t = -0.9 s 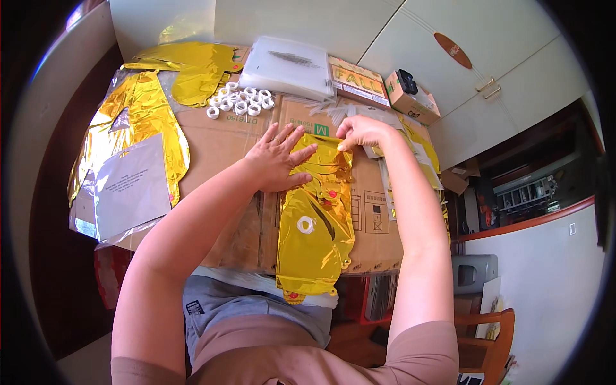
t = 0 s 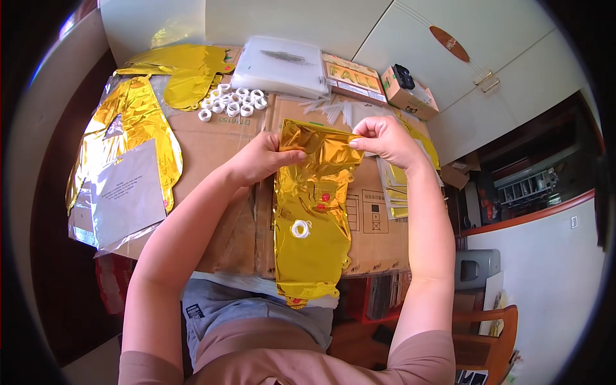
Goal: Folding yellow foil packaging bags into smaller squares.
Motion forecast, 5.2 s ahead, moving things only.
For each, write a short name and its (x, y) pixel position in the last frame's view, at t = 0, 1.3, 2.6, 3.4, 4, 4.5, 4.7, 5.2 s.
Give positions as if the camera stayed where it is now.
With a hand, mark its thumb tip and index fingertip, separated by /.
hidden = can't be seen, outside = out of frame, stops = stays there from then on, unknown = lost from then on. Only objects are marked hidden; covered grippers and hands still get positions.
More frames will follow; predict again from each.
left hand: (303, 154)/(306, 151) (301, 171)/(312, 159) (308, 167)/(315, 160) (305, 170)/(313, 166) (299, 178)/(310, 171) (296, 168)/(305, 165) (297, 171)/(307, 166) unknown
right hand: (352, 143)/(354, 141) (349, 164)/(349, 153) (343, 176)/(344, 156) (341, 180)/(337, 171) (345, 176)/(338, 170) (349, 181)/(341, 173) (351, 183)/(341, 175) (346, 186)/(343, 176)

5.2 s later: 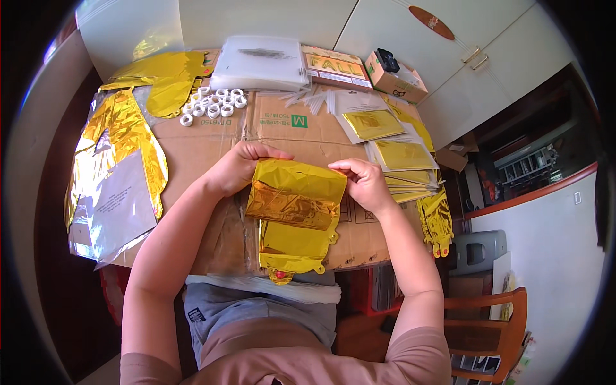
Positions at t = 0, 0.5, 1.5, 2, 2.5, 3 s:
right hand: (334, 177)/(330, 167) (334, 169)/(329, 169) (335, 167)/(327, 165) (335, 165)/(328, 163) (337, 163)/(328, 156) (349, 154)/(328, 154)

